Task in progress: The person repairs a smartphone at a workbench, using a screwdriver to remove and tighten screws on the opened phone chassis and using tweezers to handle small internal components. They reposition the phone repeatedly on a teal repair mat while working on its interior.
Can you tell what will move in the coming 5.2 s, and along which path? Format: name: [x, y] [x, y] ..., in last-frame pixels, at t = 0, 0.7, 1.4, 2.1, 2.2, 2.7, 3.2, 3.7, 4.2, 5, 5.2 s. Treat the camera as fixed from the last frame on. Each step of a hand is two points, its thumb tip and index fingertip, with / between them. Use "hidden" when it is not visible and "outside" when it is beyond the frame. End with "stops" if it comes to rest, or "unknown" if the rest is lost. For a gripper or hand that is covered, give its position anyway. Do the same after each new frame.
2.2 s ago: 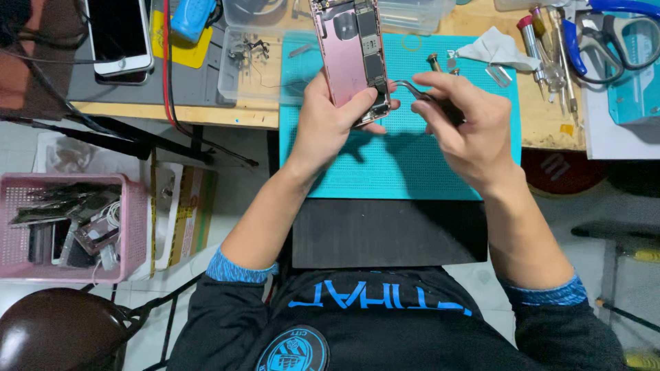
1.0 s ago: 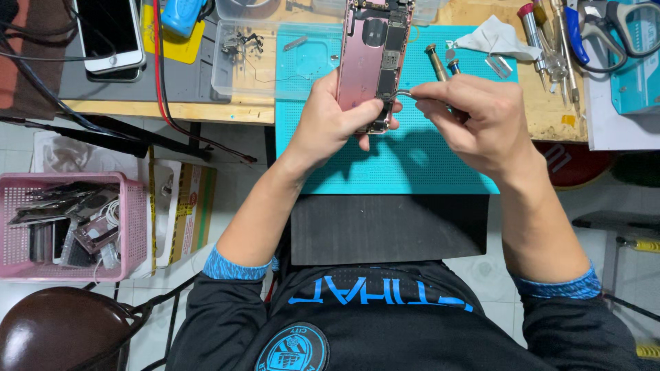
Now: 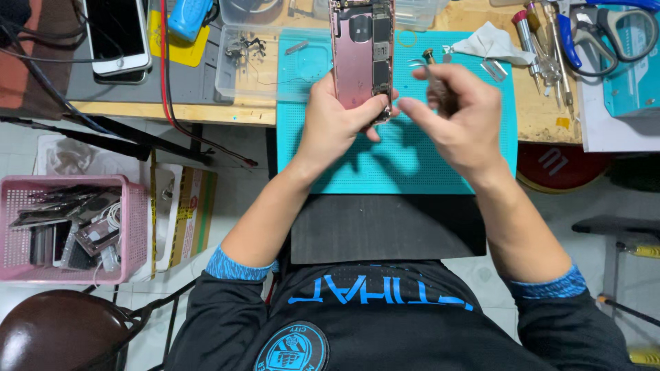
pink opened phone chassis: [363, 57] [359, 56] [358, 60] [336, 52] [345, 54] [340, 64] [337, 70] [335, 73] [348, 73] [358, 99] [365, 108]
curved metal tweezers: [437, 89] [423, 75] [424, 77] [417, 71] [423, 62] [436, 64] [436, 66] [432, 68] [459, 74] hidden hidden
brass precision screwdriver: [431, 62] [431, 62] [431, 62] [431, 62] [431, 62] [431, 62] [431, 62] [431, 62] [431, 62] [418, 44] [431, 26]
left hand: [386, 95]/[386, 77] [381, 103]/[385, 79] [371, 93]/[384, 77] [361, 78]/[372, 72] [367, 78]/[379, 74] [356, 86]/[370, 82] [356, 95]/[371, 86] [355, 98]/[370, 88] [360, 90]/[345, 43] [353, 136]/[338, 77] [362, 149]/[339, 107]
right hand: [404, 103]/[417, 75] [403, 88]/[400, 93] [403, 92]/[402, 86] [402, 80]/[399, 78] [407, 72]/[403, 76] [415, 76]/[411, 73] [411, 81]/[407, 78] [412, 80]/[408, 77] [455, 82]/[467, 68] [420, 61]/[421, 55] [434, 51]/[441, 38]

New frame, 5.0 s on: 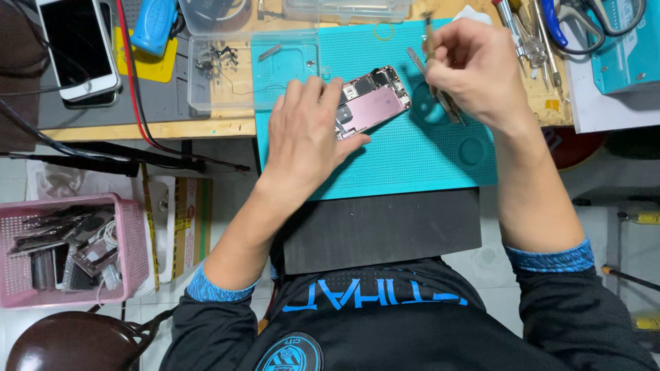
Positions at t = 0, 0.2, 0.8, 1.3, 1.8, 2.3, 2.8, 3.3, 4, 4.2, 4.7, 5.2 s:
pink opened phone chassis: [363, 104] [372, 113] [394, 95] stops
brass precision screwdriver: [430, 47] [446, 29] [426, 29] [423, 24] [412, 18] [416, 7] [421, 9] [414, 15] [414, 16] [417, 17] [422, 26] [427, 29]
left hand: [359, 144]/[340, 83] [370, 156]/[343, 114] [409, 116]/[392, 52] [409, 112]/[390, 43] [410, 107]/[399, 68] [409, 104]/[403, 57] [409, 104]/[399, 58] [405, 105]/[397, 59] [405, 104]/[394, 62] [405, 107]/[395, 55] stops
right hand: [427, 59]/[427, 52] [443, 48]/[450, 33] [427, 50]/[445, 5] [424, 49]/[440, 2] [405, 42]/outside [410, 25]/outside [419, 32]/outside [412, 44]/outside [413, 43]/outside [413, 43]/outside [413, 51]/outside [416, 53]/outside

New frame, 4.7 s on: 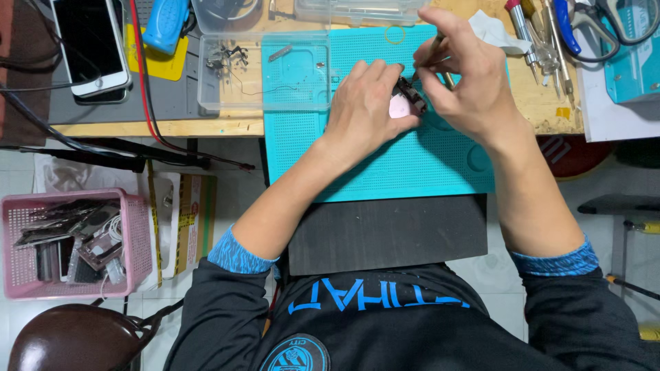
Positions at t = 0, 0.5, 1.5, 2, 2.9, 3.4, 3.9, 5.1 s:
pink opened phone chassis: [400, 103] [400, 102] [370, 123] [370, 123] [401, 111] [399, 98] [382, 100] [366, 105]
curved metal tweezers: hidden hidden hidden [440, 115] hidden hidden hidden [485, 93]
brass precision screwdriver: [431, 52] [435, 53] [409, 48] [280, 45] [447, 89] [442, 102] stops
left hand: [412, 124]/[399, 67] [413, 123]/[402, 67] [317, 90]/[304, 59] [225, 112]/[217, 91] [405, 148]/[400, 84] [417, 138]/[394, 67] [379, 105]/[379, 67] [360, 108]/[356, 67]
right hand: [421, 69]/[431, 19] [424, 70]/[433, 14] [389, 68]/[390, 36] [268, 59]/[269, 43] [451, 110]/[461, 97] [471, 81]/[470, 74] [466, 94]/[473, 84] [486, 86]/[494, 73]

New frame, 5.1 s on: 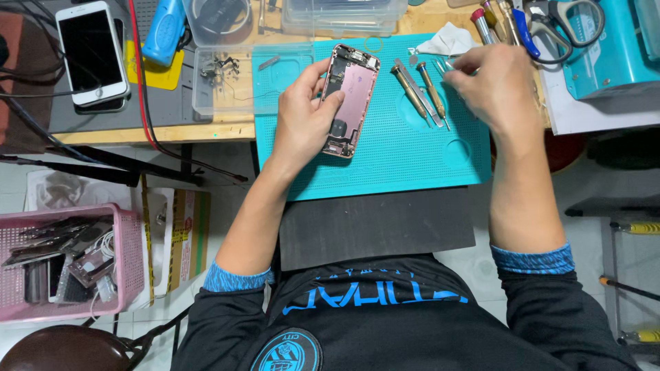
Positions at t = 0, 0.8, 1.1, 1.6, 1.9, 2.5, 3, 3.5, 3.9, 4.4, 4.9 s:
pink opened phone chassis: [349, 101] [357, 93] [358, 91] [361, 95] [361, 92] [356, 92] [349, 89] [345, 91] [353, 103] [371, 125] [372, 123]
curved metal tweezers: [450, 74] [397, 80] [375, 73] [366, 72] [362, 69] [356, 71] [357, 69] [389, 61] [393, 76] [404, 92] [402, 93]
left hand: [341, 94]/[336, 58] [343, 88]/[339, 53] [343, 87]/[331, 39] [343, 98]/[326, 30] [344, 91]/[325, 28] [340, 91]/[322, 32] [332, 90]/[310, 30] [330, 87]/[307, 26] [341, 81]/[331, 47] [359, 107]/[343, 98] [354, 90]/[350, 92]
right hand: [453, 74]/[459, 63] [397, 83]/[396, 71] [381, 79]/[383, 72] [371, 76]/[372, 75] [367, 75]/[366, 72] [363, 74]/[362, 73] [363, 73]/[362, 71] [385, 67]/[389, 53] [384, 79]/[385, 68] [394, 97]/[397, 87] [393, 97]/[399, 91]

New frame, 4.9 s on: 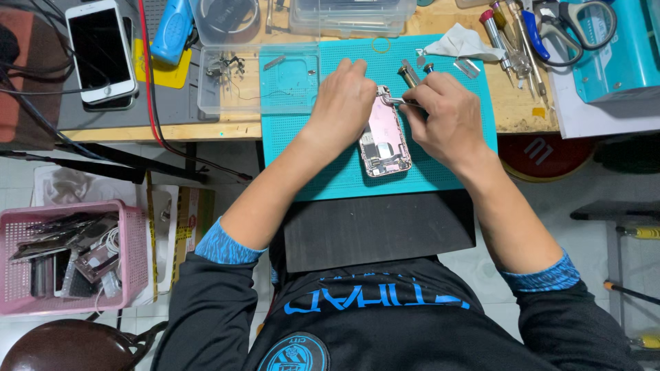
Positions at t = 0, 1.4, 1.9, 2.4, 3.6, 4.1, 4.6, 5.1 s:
pink opened phone chassis: [382, 131] [380, 124] [380, 124] [380, 124] [380, 124] [380, 124] [380, 124] [383, 115]
curved metal tweezers: [415, 105] [411, 107] [404, 106] [404, 102] [405, 100] [381, 89] [412, 79] [451, 88]
black charging port flex cable assembly: [379, 94] [377, 93] [380, 91] [381, 90] [366, 60] [281, 50] [283, 61] [284, 73]
left hand: [364, 98]/[360, 100] [368, 94]/[359, 87] [368, 91]/[359, 88] [369, 91]/[359, 87] [362, 62]/[361, 61] [280, 52]/[273, 49] [325, 61]/[317, 54] [359, 70]/[358, 66]
right hand: [403, 107]/[409, 101] [400, 108]/[405, 99] [401, 109]/[406, 101] [402, 106]/[407, 97] [399, 97]/[408, 99] [376, 87]/[383, 86] [404, 78]/[405, 77] [446, 82]/[447, 83]

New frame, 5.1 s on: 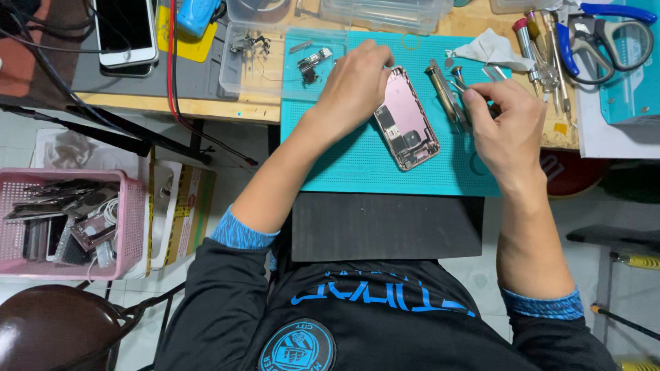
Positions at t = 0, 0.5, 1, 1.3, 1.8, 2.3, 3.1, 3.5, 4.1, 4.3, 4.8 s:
pink opened phone chassis: [404, 118] [393, 52] [384, 91] [381, 96] [383, 99] [380, 95] [389, 115] [389, 115] [387, 115] [388, 112] [401, 105]
curved metal tweezers: [476, 99] [449, 79] [448, 86] [451, 90] [453, 93] [457, 79] [445, 91] [442, 91] [433, 92] [460, 81] [490, 85]
left hand: [385, 70]/[385, 66] [342, 79]/[335, 44] [382, 111]/[388, 90] [383, 116]/[389, 103] [389, 118]/[393, 101] [380, 99]/[384, 76] [392, 94]/[393, 71] [392, 94]/[392, 71] [391, 85]/[394, 77] [390, 81]/[396, 65] [402, 69]/[410, 46]
right hand: [473, 93]/[473, 94] [439, 76]/[438, 78] [413, 99]/[418, 93] [414, 104]/[419, 95] [416, 105]/[422, 97] [447, 80]/[435, 76] [433, 88]/[432, 76] [434, 89]/[430, 76] [433, 89]/[427, 76] [459, 79]/[456, 62] [478, 85]/[485, 76]

